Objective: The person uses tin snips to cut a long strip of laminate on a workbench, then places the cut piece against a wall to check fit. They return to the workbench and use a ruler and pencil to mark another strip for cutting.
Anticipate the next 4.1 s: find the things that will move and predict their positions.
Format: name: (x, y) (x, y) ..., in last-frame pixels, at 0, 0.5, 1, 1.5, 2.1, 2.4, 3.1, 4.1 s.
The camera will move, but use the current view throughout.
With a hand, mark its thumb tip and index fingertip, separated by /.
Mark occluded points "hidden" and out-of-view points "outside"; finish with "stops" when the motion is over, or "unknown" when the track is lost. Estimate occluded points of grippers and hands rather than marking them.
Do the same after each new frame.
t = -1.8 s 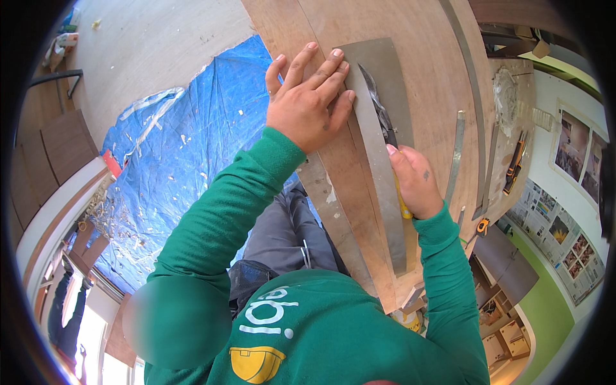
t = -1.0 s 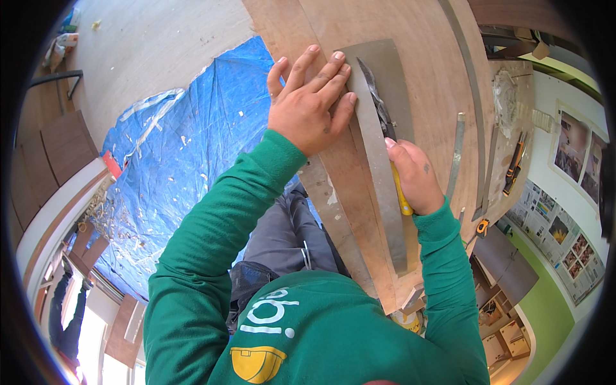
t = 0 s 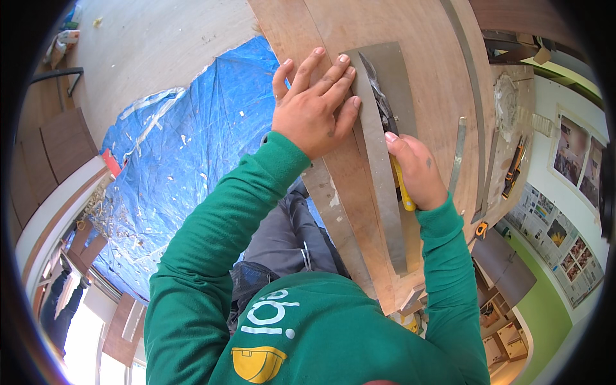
yellow-handled tin snips: (390, 126) (389, 124) (388, 121) (387, 121) (398, 122) (444, 192) (424, 269) (436, 263)
narrow brown laminate strip: (381, 168) (381, 168) hidden hidden (374, 164) (370, 167) (370, 167) (363, 158)
right hand: (389, 133)/(390, 157) (387, 131)/(388, 155) (387, 127)/(387, 152) (385, 127)/(386, 156) (395, 129)/(393, 153) (432, 199)/(425, 197) (406, 269)/(430, 265) (378, 251)/(392, 245)

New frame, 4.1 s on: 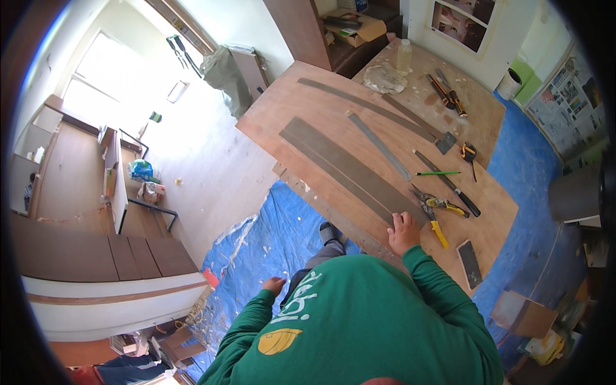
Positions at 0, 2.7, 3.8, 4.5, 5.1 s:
narrow brown laminate strip: (339, 176) (224, 130) (262, 72) stops
left hand: (287, 280)/(283, 281) (185, 128)/(181, 131) (236, 60)/(241, 55) stops
right hand: (390, 230)/(395, 217) (225, 120)/(229, 118) (256, 67)/(264, 63) stops

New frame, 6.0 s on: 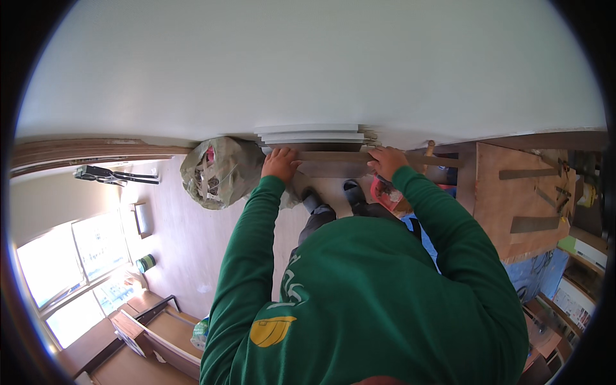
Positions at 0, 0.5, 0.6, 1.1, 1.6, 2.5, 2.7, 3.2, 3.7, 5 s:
narrow brown laminate strip: (356, 158) (356, 157) (354, 156) (355, 158) (355, 160) (352, 169) (354, 170) (359, 172) (358, 169) (362, 146)
brown cabinet door panel: (330, 169) (328, 169) (326, 170) (326, 170) (329, 170) (342, 177) (347, 177) (347, 175) (345, 176) (329, 163)
left hand: (299, 163)/(294, 150) (279, 158)/(277, 158) (278, 159)/(276, 158) (281, 159)/(278, 159) (284, 159)/(281, 158) (295, 172)/(290, 173) (295, 173)/(290, 174) (296, 175)/(293, 174) (297, 170)/(295, 170) (283, 147)/(282, 149)
right hand: (370, 163)/(370, 152) (371, 162)/(370, 151) (371, 163)/(369, 151) (372, 165)/(372, 153) (375, 165)/(373, 152) (392, 178)/(393, 162) (394, 179)/(397, 163) (397, 180)/(402, 165) (395, 178)/(397, 164) (412, 180)/(411, 167)

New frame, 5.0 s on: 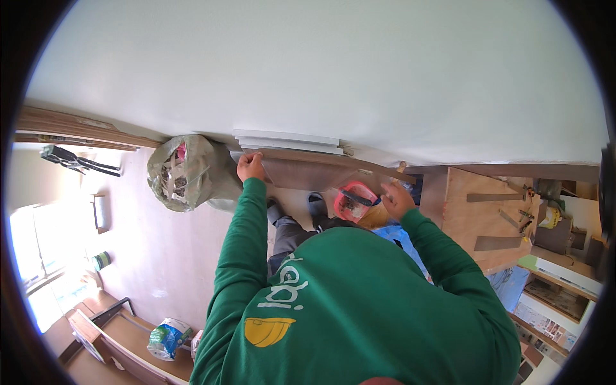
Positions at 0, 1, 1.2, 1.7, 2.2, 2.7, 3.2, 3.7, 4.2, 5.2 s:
narrow brown laminate strip: (337, 161) (347, 159) (344, 160) (345, 160) (345, 160) (343, 159) (345, 160) (345, 160) (352, 162) (343, 217)
brown cabinet door panel: (299, 174) (301, 171) (298, 171) (301, 170) (299, 171) (298, 171) (301, 172) (303, 170) (307, 170) (313, 174)
left hand: (258, 153)/(256, 155) (252, 150)/(250, 153) (248, 151)/(245, 154) (250, 150)/(247, 153) (249, 150)/(246, 153) (250, 150)/(247, 153) (251, 150)/(247, 153) (252, 150)/(248, 153) (245, 149)/(237, 147) (267, 226)/(263, 220)
right hand: (384, 198)/(384, 185) (380, 220)/(387, 227) (378, 222)/(384, 232) (380, 233)/(382, 232) (382, 231)/(385, 231) (381, 230)/(384, 231) (382, 229)/(384, 232) (382, 223)/(383, 221) (359, 171)/(360, 159) (359, 220)/(361, 217)

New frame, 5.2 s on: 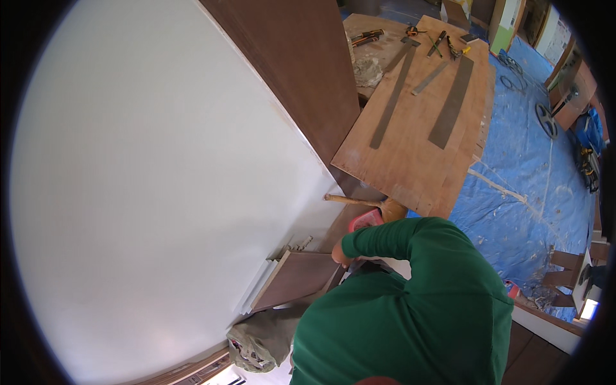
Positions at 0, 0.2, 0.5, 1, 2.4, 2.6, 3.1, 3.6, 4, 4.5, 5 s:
narrow brown laminate strip: (335, 279) (347, 275) (355, 295) (370, 329) (425, 34) (406, 76) (407, 90) stops
steel ruler: (430, 78) (430, 78) (430, 78) (430, 78) (430, 78) (430, 78) (430, 78) (430, 78) (425, 86) (426, 90) (452, 92)
left hand: (317, 327)/(313, 326) (320, 332)/(316, 331) (327, 349)/(323, 348) (358, 352)/(352, 349) (405, 81)/(389, 72) (385, 116)/(373, 108) (413, 114)/(411, 117) (482, 146)/(481, 147) (501, 170)/(496, 169) (500, 158)/(497, 163) (470, 138)/(465, 140)
right hand: (347, 266)/(350, 260) (355, 258)/(358, 252) (381, 254)/(382, 250) (445, 270)/(448, 262) (523, 227)/(523, 230) (534, 210)/(534, 212) (524, 174)/(525, 178) (478, 98)/(477, 97) (438, 78)/(433, 75) (440, 80)/(434, 79) (468, 90)/(461, 88)

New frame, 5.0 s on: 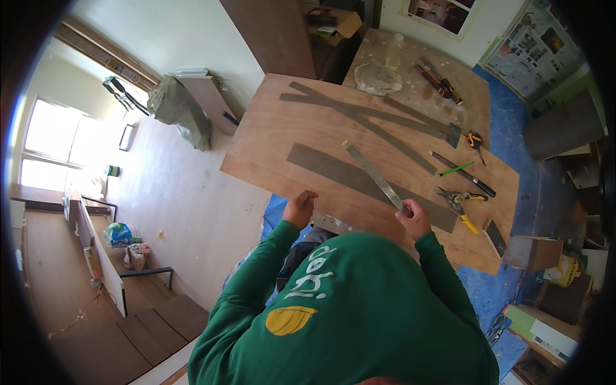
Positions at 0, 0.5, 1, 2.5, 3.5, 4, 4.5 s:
steel ruler: (375, 176) (334, 173) (328, 173) (339, 181) (336, 176) stops
left hand: (315, 198)/(314, 195) (304, 172)/(293, 158) (300, 171)/(291, 155) (299, 174)/(301, 159) (325, 184)/(323, 168) stops
right hand: (398, 212)/(402, 204) (367, 194)/(368, 182) (361, 194)/(362, 182) (380, 204)/(384, 197) (383, 198)/(387, 192) stops

